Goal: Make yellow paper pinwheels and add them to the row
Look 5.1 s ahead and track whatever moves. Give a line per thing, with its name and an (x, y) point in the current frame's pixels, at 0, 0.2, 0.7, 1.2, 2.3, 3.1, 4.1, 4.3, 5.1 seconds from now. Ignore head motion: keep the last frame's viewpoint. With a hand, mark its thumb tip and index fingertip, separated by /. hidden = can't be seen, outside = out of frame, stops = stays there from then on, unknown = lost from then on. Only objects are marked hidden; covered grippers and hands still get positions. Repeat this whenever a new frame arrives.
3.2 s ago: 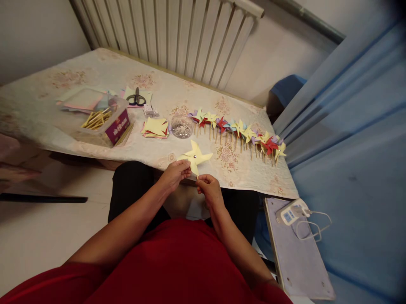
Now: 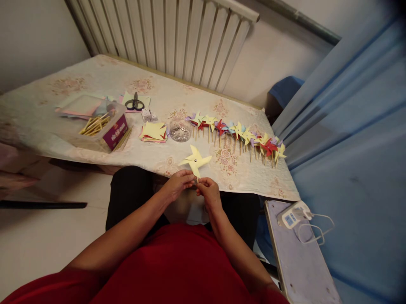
yellow paper pinwheel: (195, 160) (195, 161) (194, 161) (195, 159) (199, 144) (202, 142) (204, 145) stops
left hand: (196, 177)/(193, 176) (197, 178)/(195, 177) (198, 178)/(195, 179) (199, 180)/(196, 180) (200, 159)/(197, 160) (199, 158)/(198, 157) (201, 159)/(199, 159) stops
right hand: (196, 183)/(197, 182) (196, 183)/(197, 182) (195, 183)/(196, 182) (195, 183)/(197, 180) (208, 169)/(204, 169) (207, 169)/(203, 169) (199, 163)/(197, 167) stops

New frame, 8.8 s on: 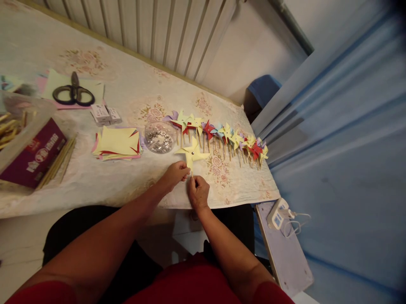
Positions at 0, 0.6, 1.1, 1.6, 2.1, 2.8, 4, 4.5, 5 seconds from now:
left hand: (191, 171)/(188, 172) (189, 170)/(185, 171) (183, 159)/(182, 164) (176, 157)/(181, 162) (186, 164)/(182, 166) (189, 168)/(184, 169) (178, 150)/(177, 157) (194, 167)/(188, 170) (184, 160)/(181, 162)

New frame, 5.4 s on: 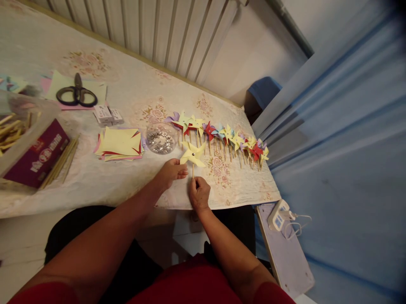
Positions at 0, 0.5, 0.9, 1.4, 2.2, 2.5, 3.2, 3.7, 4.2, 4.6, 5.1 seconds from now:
yellow paper pinwheel: (193, 154) (193, 154) (192, 154) (193, 153) (192, 154) (191, 154) (191, 154) (191, 154) (191, 155) (189, 155) (182, 153)
left hand: (191, 165)/(184, 166) (187, 163)/(181, 164) (184, 158)/(180, 160) (182, 156)/(179, 157) (193, 170)/(187, 170) (194, 169)/(189, 170) (195, 171)/(190, 172) (195, 170)/(191, 172) (196, 170)/(191, 171) (195, 171)/(191, 172) (163, 169)/(163, 171)

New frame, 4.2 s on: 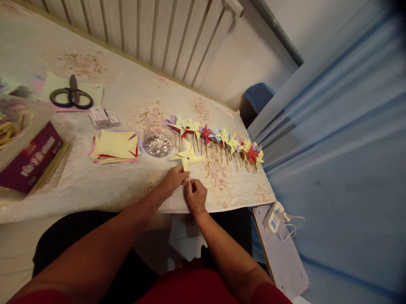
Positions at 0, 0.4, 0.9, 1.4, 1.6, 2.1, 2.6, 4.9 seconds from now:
yellow paper pinwheel: (188, 158) (187, 158) (184, 156) (182, 155) (188, 154) (222, 154) (226, 160) (219, 167)
left hand: (193, 174)/(188, 174) (192, 174)/(188, 175) (160, 172)/(160, 175) (160, 172)/(156, 173) stops
right hand: (189, 182)/(187, 187) (189, 182)/(187, 186) (187, 181)/(185, 185) (184, 180)/(183, 183) (190, 179)/(188, 183) (222, 175)/(219, 177) (232, 175)/(229, 177) (247, 168)/(244, 169)

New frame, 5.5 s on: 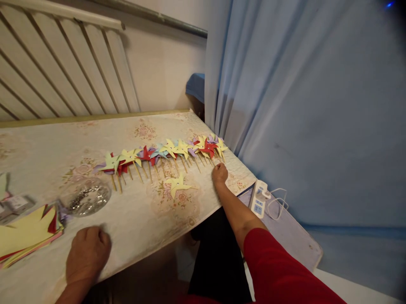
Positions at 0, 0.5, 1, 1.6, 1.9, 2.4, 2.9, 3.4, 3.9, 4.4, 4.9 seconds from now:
right hand: (218, 167)/(216, 166) (206, 181)/(204, 182) (199, 187)/(199, 188) (198, 187)/(198, 189) stops

